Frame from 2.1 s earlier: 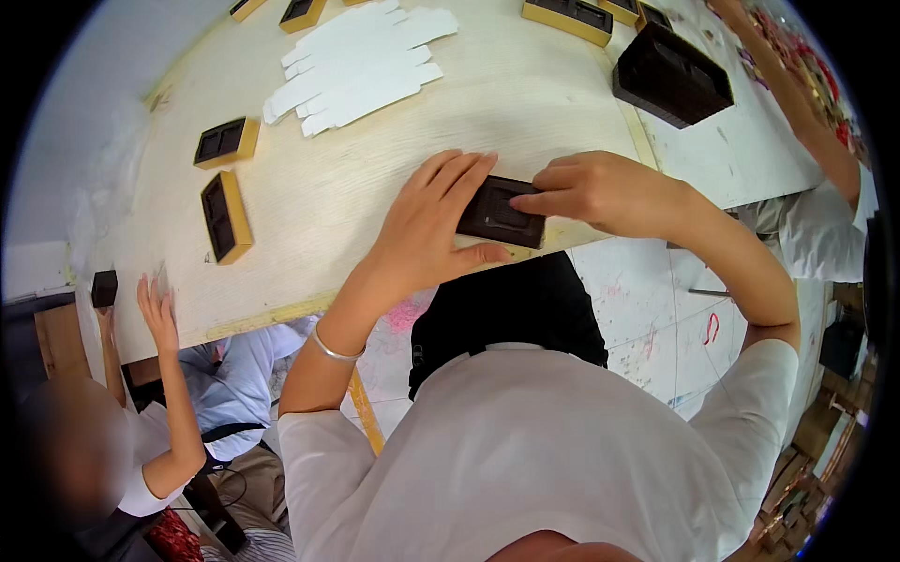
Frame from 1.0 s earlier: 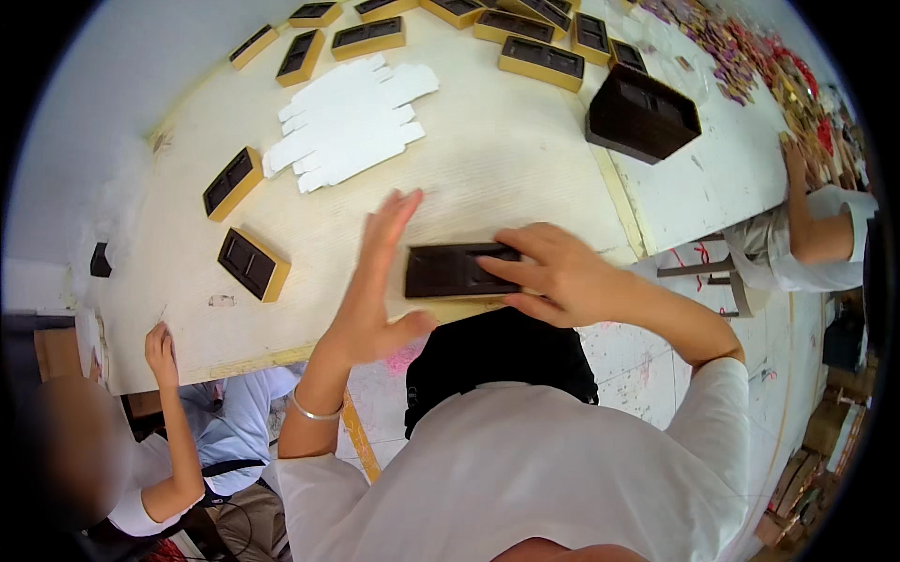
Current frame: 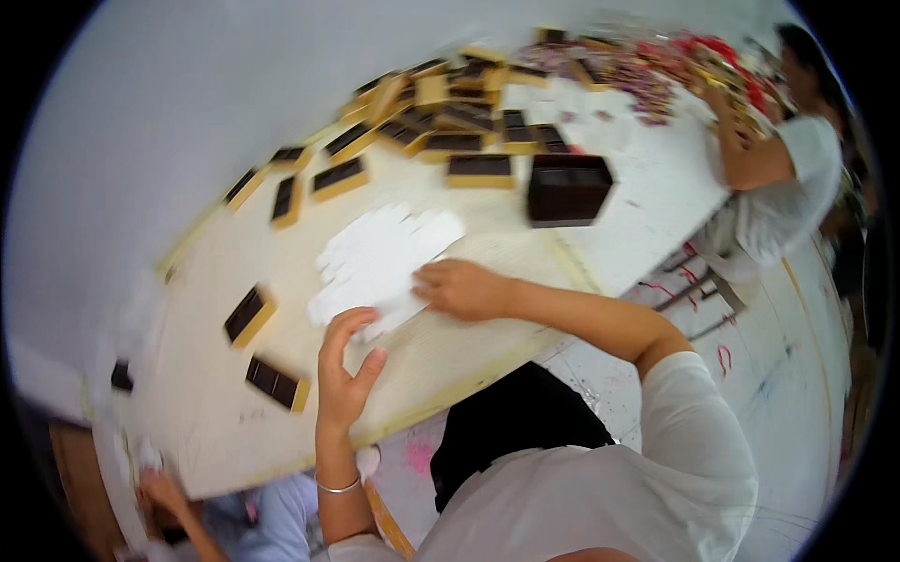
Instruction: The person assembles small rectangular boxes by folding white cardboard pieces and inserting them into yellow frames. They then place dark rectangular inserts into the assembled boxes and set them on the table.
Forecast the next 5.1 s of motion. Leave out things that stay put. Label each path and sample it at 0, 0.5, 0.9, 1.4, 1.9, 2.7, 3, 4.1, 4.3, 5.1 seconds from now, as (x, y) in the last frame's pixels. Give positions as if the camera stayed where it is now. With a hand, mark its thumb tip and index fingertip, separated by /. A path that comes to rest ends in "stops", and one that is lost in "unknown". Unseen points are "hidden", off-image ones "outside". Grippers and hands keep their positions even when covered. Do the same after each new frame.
white and gold folding cardboard box: (390, 270) (418, 306) (440, 333) (455, 332) (461, 388) (459, 359) (461, 357) (486, 325) (483, 327) (481, 319)
left hand: (389, 350)/(374, 320) (371, 316)/(360, 296) (435, 384)/(428, 374) (453, 384)/(446, 385) (447, 416)/(432, 403) (447, 335)/(455, 306) (447, 339)/(454, 308) (509, 377)/(495, 364) (505, 375)/(489, 371) (502, 368)/(490, 359)
right hand: (430, 312)/(424, 293) (422, 299)/(409, 279) (482, 383)/(471, 366) (497, 366)/(490, 363) (525, 409)/(489, 404) (463, 389)/(461, 370) (471, 393)/(463, 384) (515, 373)/(506, 357) (532, 378)/(507, 357) (509, 373)/(505, 360)

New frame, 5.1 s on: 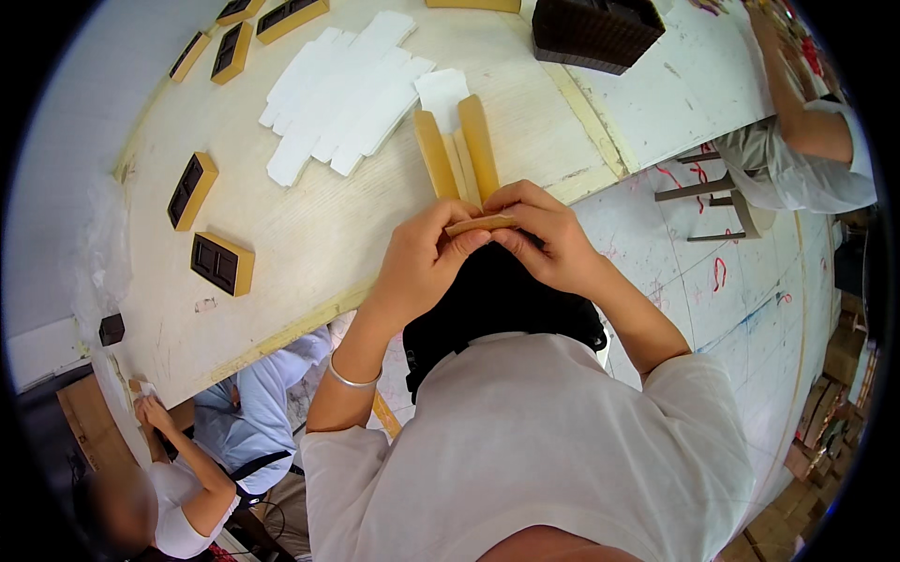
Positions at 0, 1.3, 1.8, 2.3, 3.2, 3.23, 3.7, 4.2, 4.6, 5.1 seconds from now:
white and gold folding cardboard box: (461, 166) (452, 201) (447, 184) (441, 187) (440, 189) (446, 192) (458, 188) (450, 228) (453, 220) (442, 209)
dark plastic insert tray: (600, 17) (600, 17) (600, 17) (600, 17) (600, 17) (600, 17) outside (479, 196) (454, 202) (447, 201)
left hand: (484, 232)/(468, 219) (459, 266)/(447, 231) (476, 238)/(465, 234) (463, 241)/(455, 211) (455, 260)/(431, 251) (457, 261)/(431, 253) (436, 238)/(407, 192) (446, 243)/(418, 174) (451, 251)/(432, 173) (470, 247)/(451, 158)
right hand: (492, 240)/(488, 223) (529, 222)/(497, 207) (492, 241)/(484, 228) (493, 239)/(485, 222) (547, 99)/(538, 56) (575, 69)/(570, 30) (634, 8)/outside (480, 168)/(480, 165) (542, 198)/(488, 189) (507, 226)/(477, 194)

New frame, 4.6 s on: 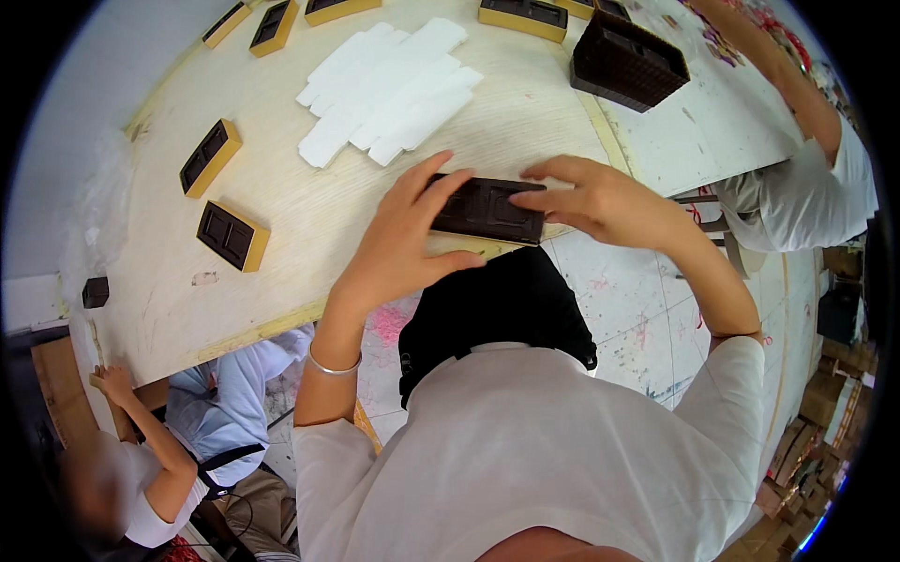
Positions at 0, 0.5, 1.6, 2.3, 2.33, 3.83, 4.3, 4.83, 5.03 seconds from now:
white and gold folding cardboard box: (387, 91) (387, 91) (383, 88) (440, 194) (430, 186) (467, 236) (462, 222) (450, 227) (494, 218)
left hand: (475, 255)/(469, 177) (494, 253)/(487, 166) (409, 181)/(386, 133) (442, 261)/(441, 248) (437, 254)/(438, 240) (435, 216)/(444, 168) (440, 204)/(443, 183) (426, 208)/(449, 160) (470, 234)/(489, 197)
right hand: (566, 215)/(521, 200) (532, 238)/(507, 203) (452, 133)/(434, 103) (503, 248)/(493, 225) (501, 246)/(490, 222) (513, 287)/(511, 265) (476, 276)/(474, 261) (476, 282)/(469, 263) (515, 270)/(519, 251)

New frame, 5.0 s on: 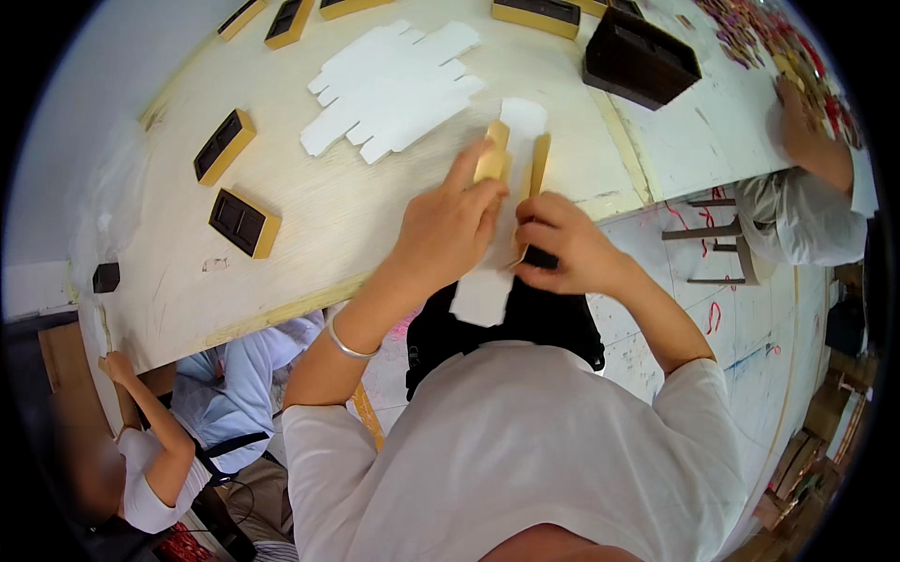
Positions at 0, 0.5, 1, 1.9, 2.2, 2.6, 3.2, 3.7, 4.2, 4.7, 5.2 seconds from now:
white and gold folding cardboard box: (505, 211) (516, 178) (514, 172) (535, 167) (521, 164) (507, 192) (478, 187) (469, 178) (475, 182) (478, 174) (496, 192)
dark plastic insert tray: (645, 46) (645, 46) (645, 46) (645, 46) (645, 46) (645, 46) (645, 46) (645, 46) (645, 46) (642, 46) (564, 181)
left hand: (480, 226)/(500, 189) (523, 242)/(522, 222) (533, 243)/(522, 220) (520, 226)/(518, 211) (533, 218)/(516, 197) (502, 262)/(496, 228) (495, 241)/(496, 231) (488, 219)/(476, 183) (486, 243)/(474, 234) (457, 213)/(463, 129) (481, 228)/(470, 153)
right hand: (524, 263)/(529, 243) (547, 240)/(539, 218) (542, 251)/(536, 224) (584, 180)/(562, 159) (559, 204)/(549, 180) (558, 236)/(542, 215) (554, 252)/(526, 215) (499, 224)/(500, 201) (506, 242)/(500, 229) (666, 71)/(670, 63) (571, 148)/(581, 149)

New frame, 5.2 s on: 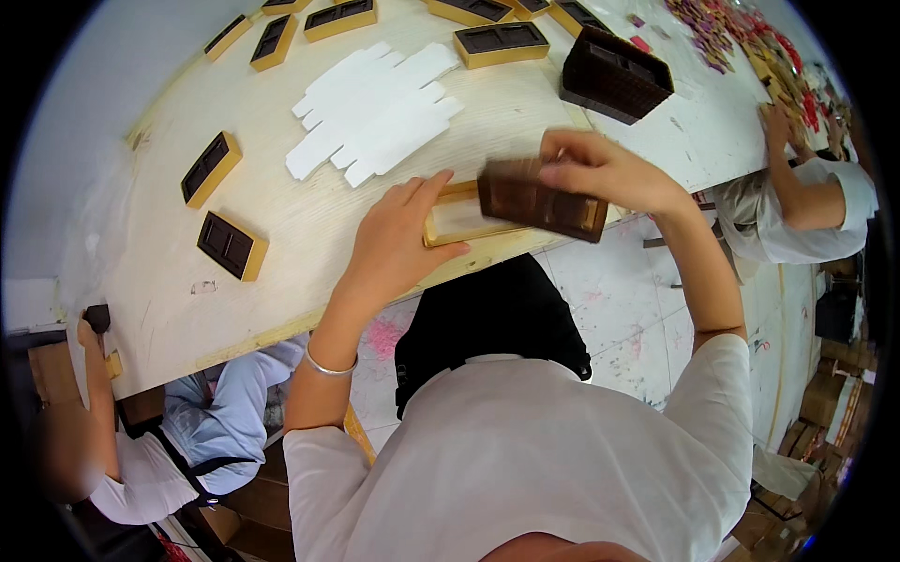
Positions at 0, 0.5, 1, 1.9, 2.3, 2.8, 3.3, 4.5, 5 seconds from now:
white and gold folding cardboard box: (475, 212) (480, 224) (460, 235) (486, 216) hidden hidden hidden hidden hidden
dark plastic insert tray: (541, 200) (481, 212) (464, 226) (485, 205) hidden hidden hidden hidden hidden
white and gold folding cardboard box: (374, 112) (374, 112) (374, 112) (374, 112) (374, 112) (367, 120) (362, 111) (431, 221) (440, 240)
left hand: (462, 248)/(450, 175) (460, 254)/(450, 187) (479, 268)/(476, 185) (487, 310)/(457, 211) outside (388, 490)/(414, 446) (377, 144)/(368, 116) (437, 254)/(425, 244) (442, 295)/(405, 248)
right hand: (546, 168)/(557, 167) (534, 223)/(505, 176) (531, 237)/(495, 218) (548, 226)/(533, 181) (486, 109)/(463, 65) (430, 157)/(414, 128) (422, 114)/(412, 106) (468, 244)/(477, 240) (444, 305)/(435, 292)

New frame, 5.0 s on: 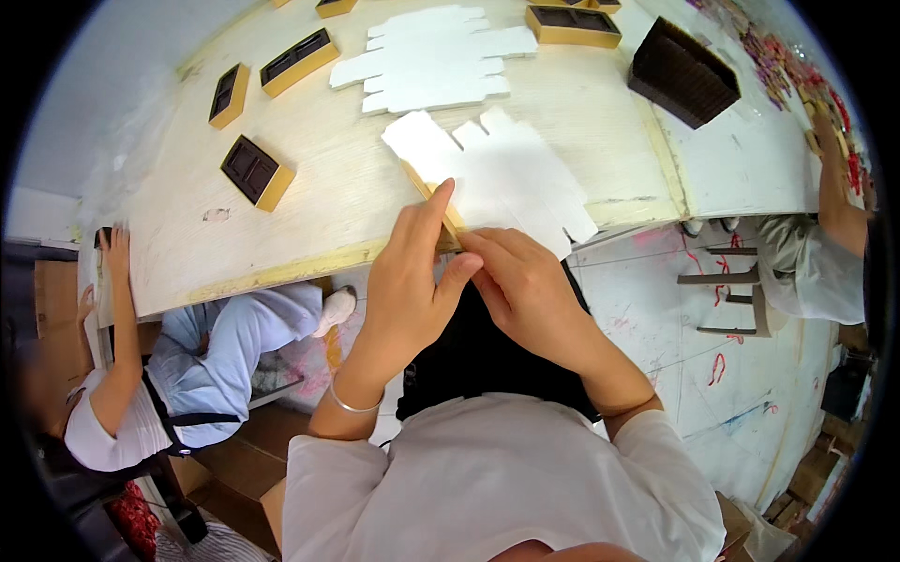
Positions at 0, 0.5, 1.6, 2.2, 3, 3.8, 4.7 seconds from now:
white and gold folding cardboard box: (489, 190) (484, 204) (473, 197) (527, 203) (527, 184) (548, 158) (509, 192)
left hand: (480, 254)/(447, 195) (464, 159)/(476, 122) (442, 181)/(472, 142) (515, 279)/(520, 245) (532, 220)/(520, 205) (492, 214)/(509, 176) (521, 255)/(513, 238)
right hand: (479, 270)/(471, 251) (554, 261)/(536, 240) (485, 252)/(479, 236) (541, 267)/(531, 212) (546, 244)/(553, 219) (563, 207)/(564, 182) (542, 253)/(537, 227)

